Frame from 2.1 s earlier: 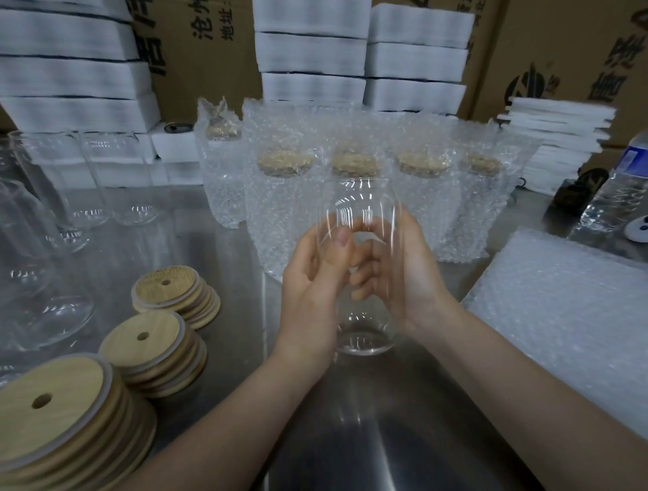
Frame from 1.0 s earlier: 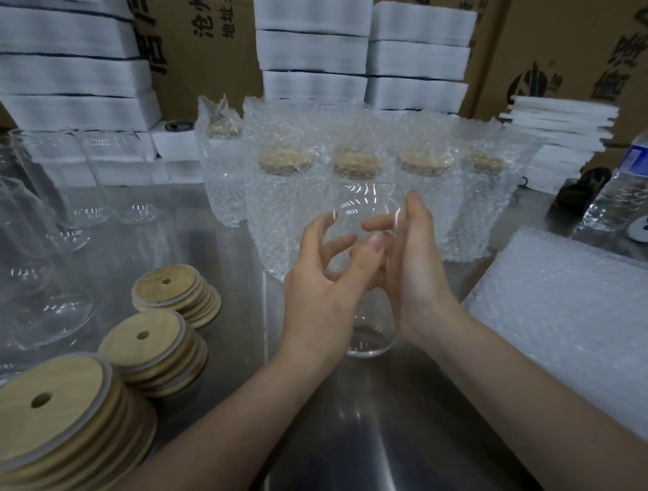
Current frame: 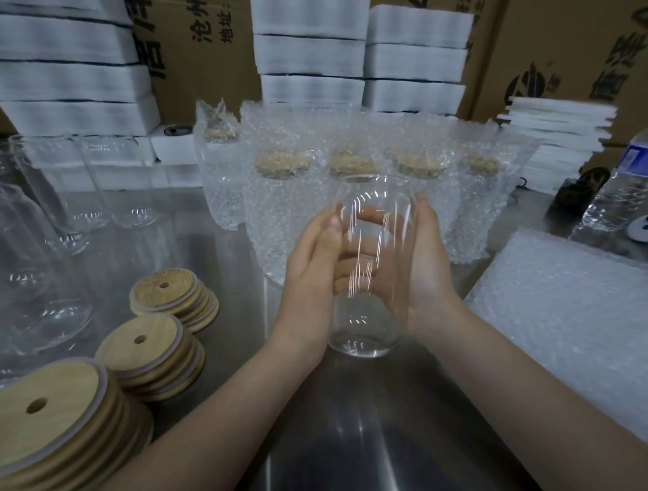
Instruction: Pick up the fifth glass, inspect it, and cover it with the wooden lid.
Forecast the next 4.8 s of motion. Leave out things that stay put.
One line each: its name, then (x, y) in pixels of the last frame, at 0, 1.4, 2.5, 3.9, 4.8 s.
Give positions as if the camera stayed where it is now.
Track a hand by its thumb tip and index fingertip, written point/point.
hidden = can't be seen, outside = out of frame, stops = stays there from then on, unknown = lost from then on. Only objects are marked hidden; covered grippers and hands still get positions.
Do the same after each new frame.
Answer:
clear drinking glass: (370, 265) (366, 270) (338, 260) (338, 261) (317, 242)
left hand: (340, 222)/(353, 211) (374, 249)/(359, 220) (351, 254)/(339, 248) (374, 277)/(322, 223) (364, 261)/(280, 211)
right hand: (410, 193)/(345, 218) (417, 200)/(367, 205) (372, 198)/(347, 179) (382, 221)/(396, 217) (374, 217)/(346, 184)

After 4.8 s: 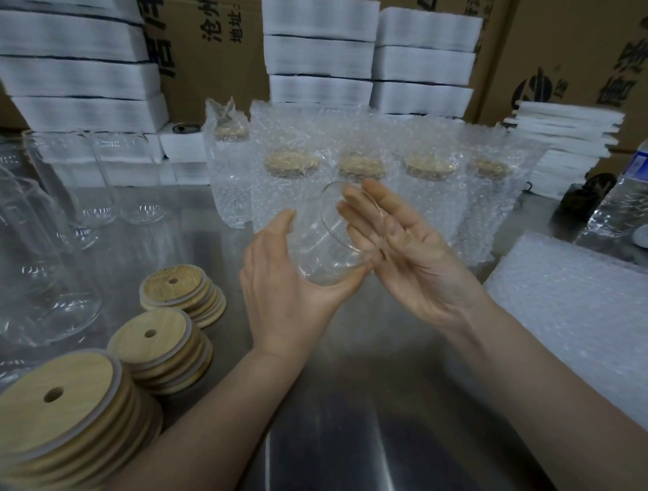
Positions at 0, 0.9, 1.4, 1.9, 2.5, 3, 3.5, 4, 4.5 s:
clear drinking glass: (326, 241) (336, 264) (324, 241) (265, 257) (273, 258) (280, 257) (285, 259) (287, 260) (295, 268)
left hand: (372, 260)/(289, 210) (380, 276)/(323, 214) (372, 258)/(302, 216) (220, 229)/(285, 245) (228, 237)/(306, 245) (227, 231)/(309, 243) (229, 234)/(321, 240) (233, 242)/(314, 242) (250, 252)/(346, 248)
right hand: (384, 217)/(355, 184) (385, 212)/(392, 222) (384, 218)/(366, 208) (302, 309)/(307, 226) (308, 278)/(314, 230) (337, 249)/(316, 226) (329, 293)/(324, 221) (299, 324)/(324, 230) (328, 260)/(342, 236)

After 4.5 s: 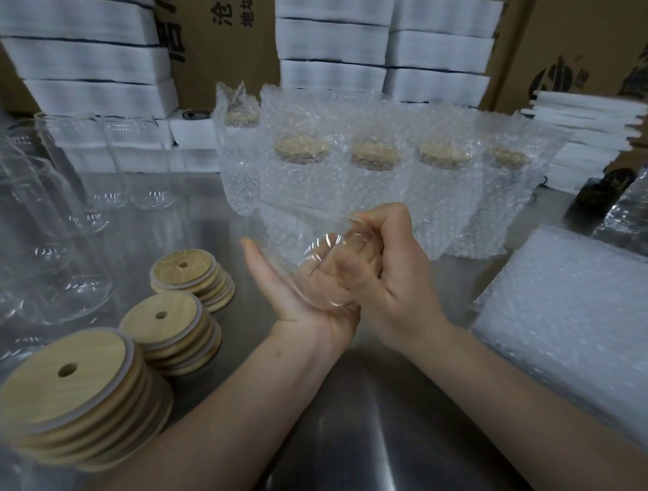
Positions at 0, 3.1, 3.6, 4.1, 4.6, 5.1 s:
clear drinking glass: (307, 253) hidden hidden (295, 231) stops
round wooden lid: (161, 318) (363, 221) (380, 230) (381, 244) (371, 238) (375, 237)
right hand: (343, 244)/(356, 221) (355, 221)/(323, 226) (348, 226)/(369, 205) (381, 213)/(367, 222) (368, 236)/(366, 215) (338, 239)/(367, 216)

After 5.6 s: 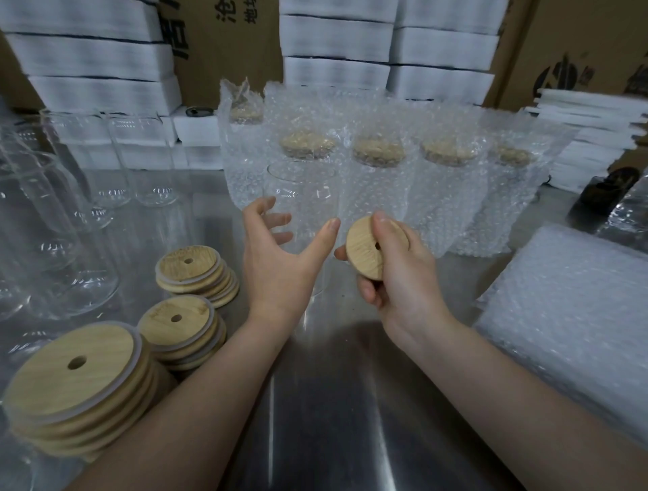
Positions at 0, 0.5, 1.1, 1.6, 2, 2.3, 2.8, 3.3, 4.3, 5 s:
clear drinking glass: (302, 227) (302, 226) (303, 226) (303, 227) (302, 227) (303, 226) (305, 226) (326, 229) (347, 236) (345, 231)
round wooden lid: (376, 247) (380, 229) (365, 230) (375, 240) (369, 235) (371, 230) (381, 239) (408, 226) (397, 208) (381, 197)
left hand: (338, 222)/(279, 196) (338, 222)/(279, 196) (338, 223)/(279, 197) (338, 222)/(279, 197) (338, 223)/(281, 198) (338, 223)/(279, 198) (341, 223)/(280, 197) (363, 236)/(294, 194) (390, 260)/(334, 203) (390, 255)/(327, 200)
right hand: (376, 211)/(362, 223) (400, 213)/(370, 197) (352, 226)/(370, 202) (375, 205)/(366, 218) (373, 227)/(370, 201) (346, 238)/(369, 194) (378, 209)/(379, 211) (432, 201)/(419, 188) (386, 214)/(380, 168) (375, 205)/(369, 155)

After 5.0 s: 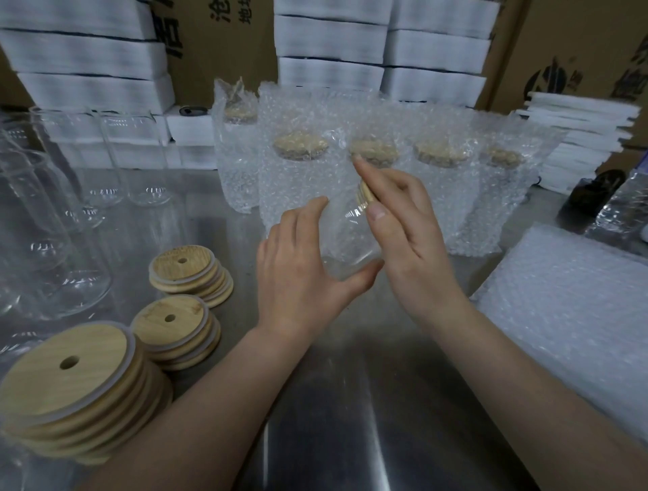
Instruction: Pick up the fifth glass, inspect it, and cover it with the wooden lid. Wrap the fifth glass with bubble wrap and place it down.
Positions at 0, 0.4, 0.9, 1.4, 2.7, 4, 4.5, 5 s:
clear drinking glass: (339, 231) (303, 232) (264, 225) (261, 228) (261, 228) (261, 228) (261, 228) (324, 174)
round wooden lid: (375, 197) (307, 173) (262, 166) (259, 167) (259, 167) (259, 167) (259, 167) (393, 113)
bubble wrap bag: (578, 310) (578, 310) (597, 296) (557, 284) (395, 282) (395, 264) (414, 268) (432, 271)
left hand: (384, 255)/(321, 200) (341, 224)/(268, 194) (302, 211)/(221, 191) (331, 227)/(314, 163) (357, 237)/(336, 255) (355, 251)/(346, 280) unknown
right hand: (369, 205)/(363, 156) (451, 226)/(450, 225) (496, 259)/(505, 250) (512, 221)/(498, 193) (326, 271)/(340, 240) (427, 212)/(412, 183) (229, 237)/(266, 146) (323, 185)/(400, 120)

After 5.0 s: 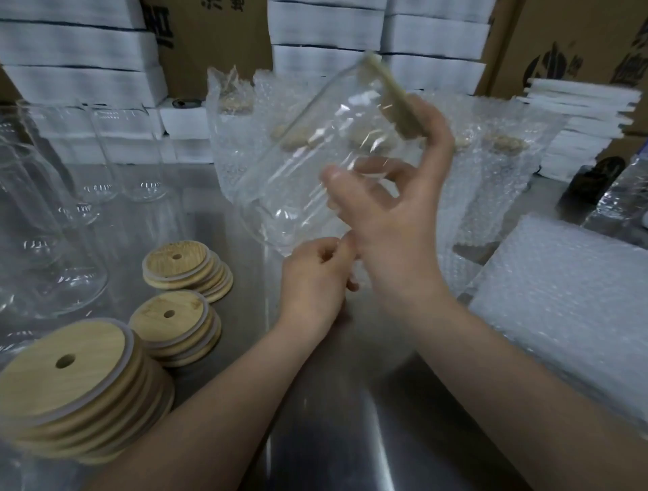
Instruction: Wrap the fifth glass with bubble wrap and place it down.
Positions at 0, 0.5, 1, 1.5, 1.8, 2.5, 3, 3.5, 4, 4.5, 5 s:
clear drinking glass: (324, 162) (397, 180) (411, 187) (413, 186) (400, 187) (419, 172) (411, 174) (378, 194) (367, 208) (365, 237) (360, 237)
round wooden lid: (395, 96) (445, 95) (438, 108) (458, 111) (441, 116) (474, 103) (466, 102) (405, 120) (376, 138) (363, 168) (358, 166)
bubble wrap bag: (440, 258) (390, 256) (392, 263) (386, 250) (380, 251) (380, 248) (378, 249) (357, 244) (356, 227) (365, 227) (360, 223)
left hand: (348, 245)/(361, 275) (333, 222)/(334, 234) (328, 207)/(342, 227) (409, 261)/(348, 167) (402, 252)/(339, 165) (422, 270)/(348, 163) (407, 250)/(327, 183) (408, 231)/(323, 163) (408, 207)/(319, 136) (414, 183)/(339, 121) (385, 189)/(337, 145)
right hand: (324, 173)/(402, 104) (397, 172)/(468, 83) (399, 188)/(470, 94) (401, 171)/(477, 106) (388, 178)/(462, 112) (412, 154)/(492, 104) (403, 158)/(480, 107) (362, 194)/(419, 120) (366, 187)/(392, 133) (379, 180)/(375, 170) (417, 192)/(412, 122)

